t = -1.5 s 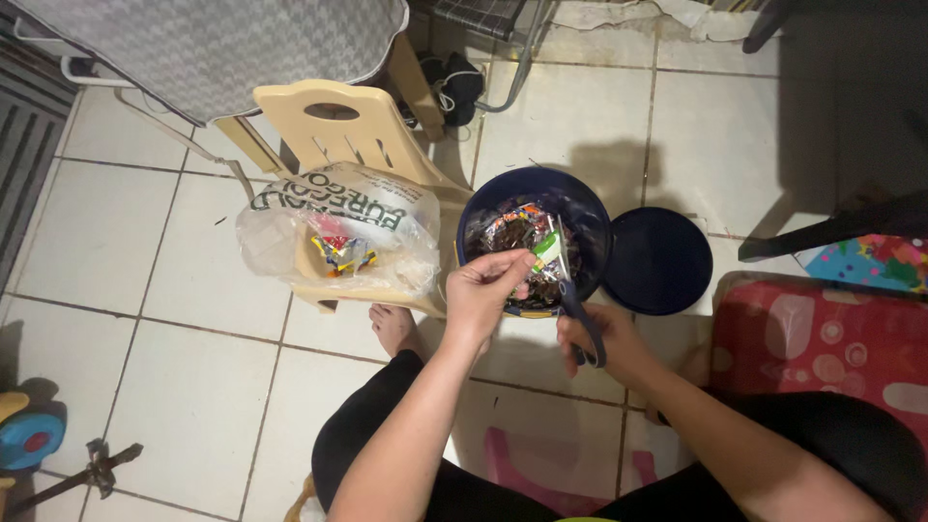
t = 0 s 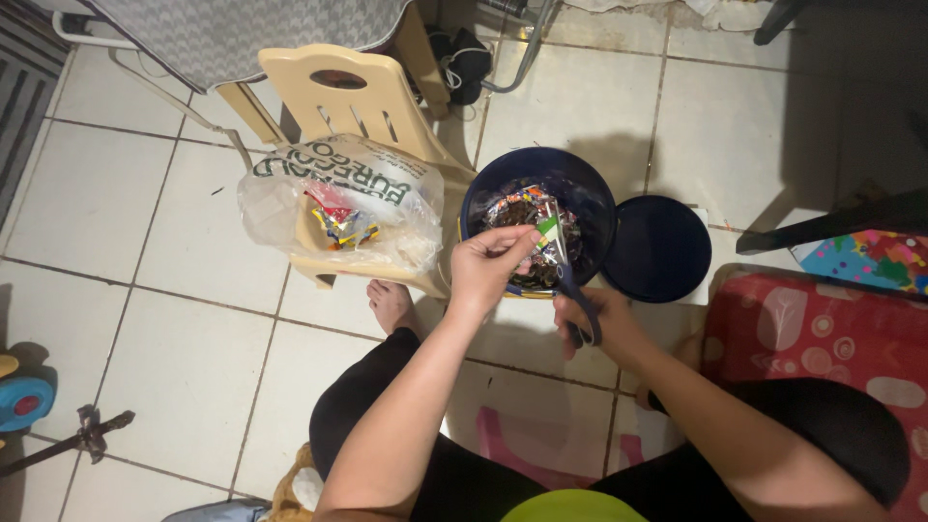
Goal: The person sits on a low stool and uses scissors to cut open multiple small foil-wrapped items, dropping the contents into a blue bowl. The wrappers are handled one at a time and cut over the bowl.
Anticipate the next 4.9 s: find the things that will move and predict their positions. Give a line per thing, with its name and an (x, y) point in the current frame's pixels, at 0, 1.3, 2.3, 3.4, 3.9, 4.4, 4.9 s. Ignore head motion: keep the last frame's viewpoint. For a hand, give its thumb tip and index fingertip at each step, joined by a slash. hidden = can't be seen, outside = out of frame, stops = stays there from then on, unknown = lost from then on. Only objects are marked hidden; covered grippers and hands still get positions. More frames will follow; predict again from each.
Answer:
blue-handled scissors: (567, 278) (563, 280) (564, 276) (605, 235) (571, 272) stops
green and silver foil wrapper: (545, 231) (541, 230) (538, 227) (569, 251) (541, 216) (545, 228) (541, 226)
left hand: (533, 238)/(533, 230) (531, 234)/(531, 227) (530, 232)/(530, 225) (558, 265)/(559, 256) (526, 229)/(527, 225) (533, 238)/(535, 231) (533, 236)/(534, 230)
right hand: (559, 301)/(561, 321) (555, 299)/(557, 322) (554, 296)/(558, 319) (573, 265)/(572, 263) (563, 295)/(562, 315) (558, 290)/(565, 317) (555, 294)/(563, 319)

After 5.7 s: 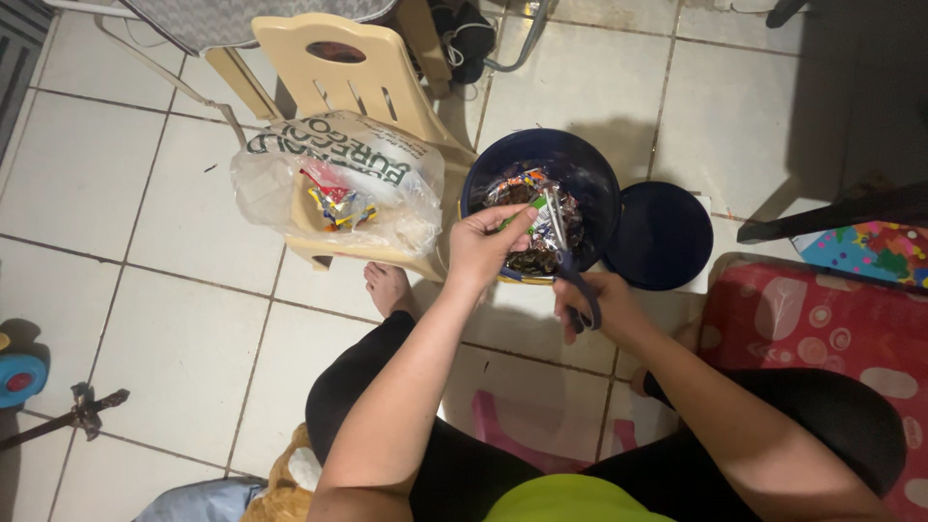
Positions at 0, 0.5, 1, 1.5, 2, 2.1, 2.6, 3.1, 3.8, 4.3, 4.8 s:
blue-handled scissors: (567, 262) (562, 264) (562, 267) (565, 269) (592, 234) (604, 217) (596, 239) (568, 261) (568, 259) (564, 263) (562, 266)
green and silver foil wrapper: (538, 206) (532, 207) (538, 208) (536, 206) (554, 219) (562, 236) (549, 215) (549, 214) (546, 213) stops
left hand: (532, 216)/(531, 208) (532, 215)/(532, 207) (537, 217)/(536, 211) (535, 216)/(536, 208) (546, 226)/(550, 218) (557, 239)/(562, 230) (531, 221)/(536, 214) (534, 217)/(537, 212) (532, 215)/(535, 210) (531, 213)/(534, 208) (527, 209)/(530, 203)
right hand: (556, 284)/(560, 309) (554, 287)/(560, 310) (552, 289)/(556, 312) (555, 291)/(561, 315) (571, 256)/(570, 273) (576, 249)/(575, 256) (587, 253)/(573, 280) (561, 283)/(564, 306) (558, 279)/(564, 307) (553, 283)/(559, 311) (554, 286)/(560, 312)

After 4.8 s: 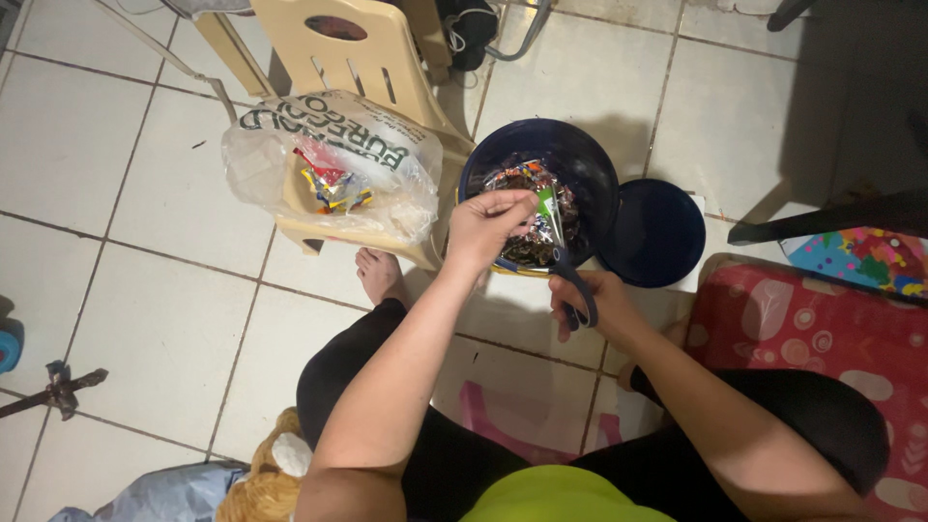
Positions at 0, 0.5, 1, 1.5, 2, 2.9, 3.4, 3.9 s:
blue-handled scissors: (563, 261) (567, 261) (566, 258) (564, 259) (564, 260) (562, 262) (566, 262) (584, 245)
right hand: (554, 280)/(558, 307) (557, 280)/(561, 307) (555, 279)/(562, 305) (553, 281)/(560, 307) (553, 283)/(562, 310) (556, 282)/(560, 311) (557, 282)/(566, 310) (563, 264)/(557, 277)

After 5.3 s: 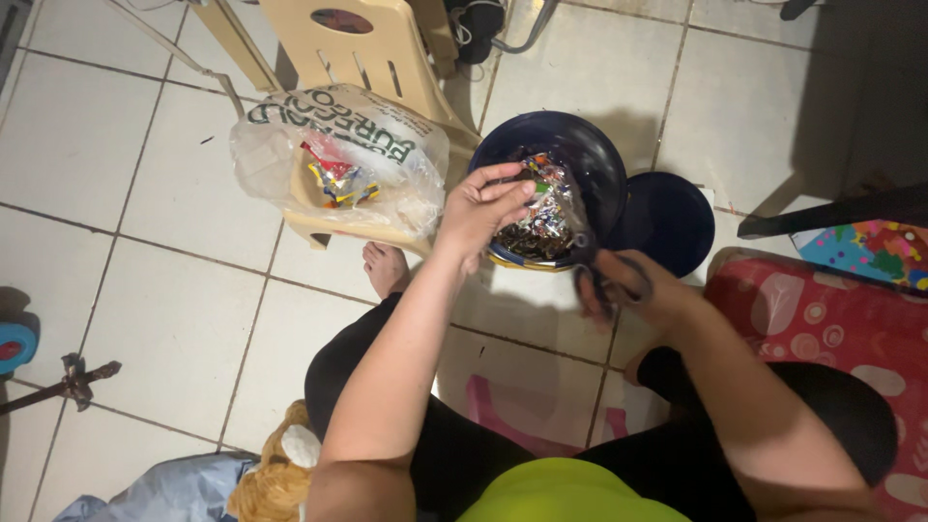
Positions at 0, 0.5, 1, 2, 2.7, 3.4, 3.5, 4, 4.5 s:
blue-handled scissors: (583, 245) (595, 276) (594, 280) (622, 199) (621, 203) (627, 198) (632, 195) (572, 253) (571, 258)
green and silver foil wrapper: (541, 188) (540, 223) (533, 233) (568, 228) (569, 229) (573, 234) (571, 223) (554, 199) (547, 199)
left hand: (527, 188)/(519, 169) (530, 211)/(528, 175) (528, 249)/(535, 174) (551, 231)/(546, 177) (586, 245)/(581, 217) (563, 232)/(568, 228) (553, 219)/(559, 212) (541, 197)/(542, 190) (535, 193)/(534, 187)
right hand: (608, 254)/(588, 298) (639, 280)/(614, 324) (632, 291)/(624, 332) (589, 239)/(584, 229) (587, 237)/(590, 227) (591, 232)/(592, 236) (603, 226)/(597, 236) (565, 275)/(566, 300) (566, 277)/(571, 306)

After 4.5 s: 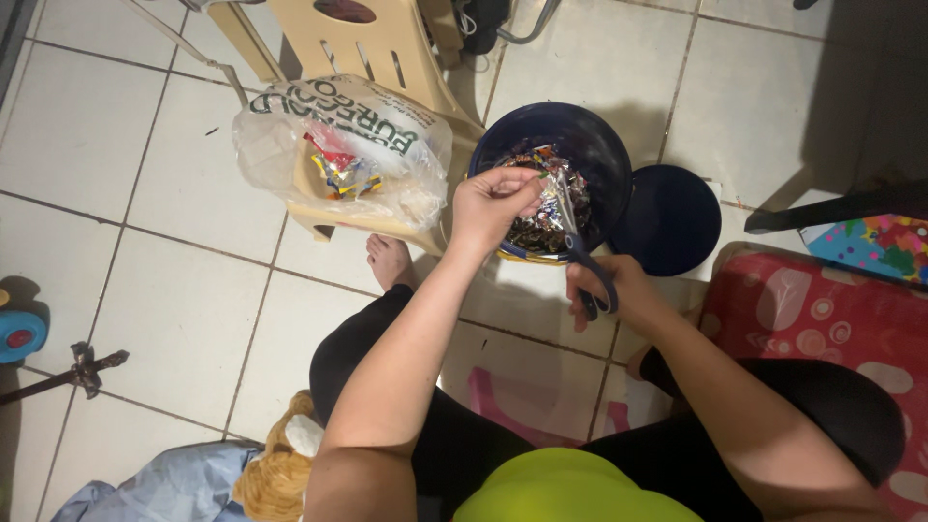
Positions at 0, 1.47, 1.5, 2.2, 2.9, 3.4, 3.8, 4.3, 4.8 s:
left hand: (539, 182)/(538, 176) (542, 188)/(541, 183) (543, 188)/(541, 183) (546, 192)/(548, 188) (550, 193)/(554, 187) (541, 184)/(544, 177) (552, 193)/(554, 188) (547, 189)/(548, 184) (553, 197)/(554, 192)

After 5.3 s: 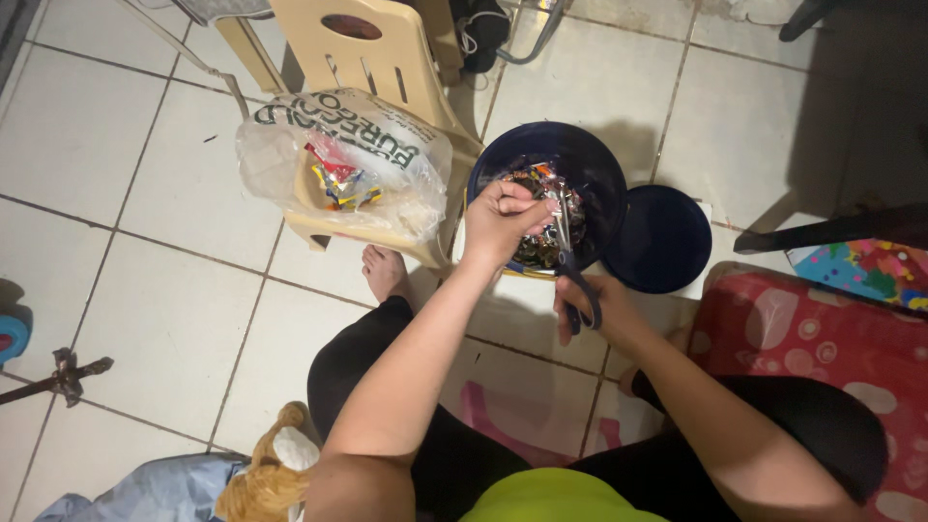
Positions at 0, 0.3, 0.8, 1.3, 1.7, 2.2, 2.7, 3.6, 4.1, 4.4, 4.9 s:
blue-handled scissors: (567, 262) (571, 258) (578, 253) (572, 259) (570, 263) (588, 249) (606, 241) (597, 243) (618, 226) (653, 207) (654, 205)
left hand: (549, 206)/(529, 199) (549, 207)/(520, 201) (539, 207)/(523, 193) (541, 210)/(518, 184) (538, 219)/(508, 188) (515, 196)/(520, 185) (560, 230)/(573, 191) (484, 336)/(482, 325) (490, 362)/(492, 363) (560, 307)/(565, 294) (532, 222)/(523, 201)
right hand: (559, 280)/(561, 310) (564, 278)/(570, 305) (567, 273)/(583, 304) (562, 280)/(572, 305) (563, 292)/(586, 313) (577, 275)/(598, 296) (608, 271)/(628, 243) (615, 269)/(620, 235) (623, 255)/(642, 224) (646, 242)/(683, 213) (656, 242)/(685, 204)

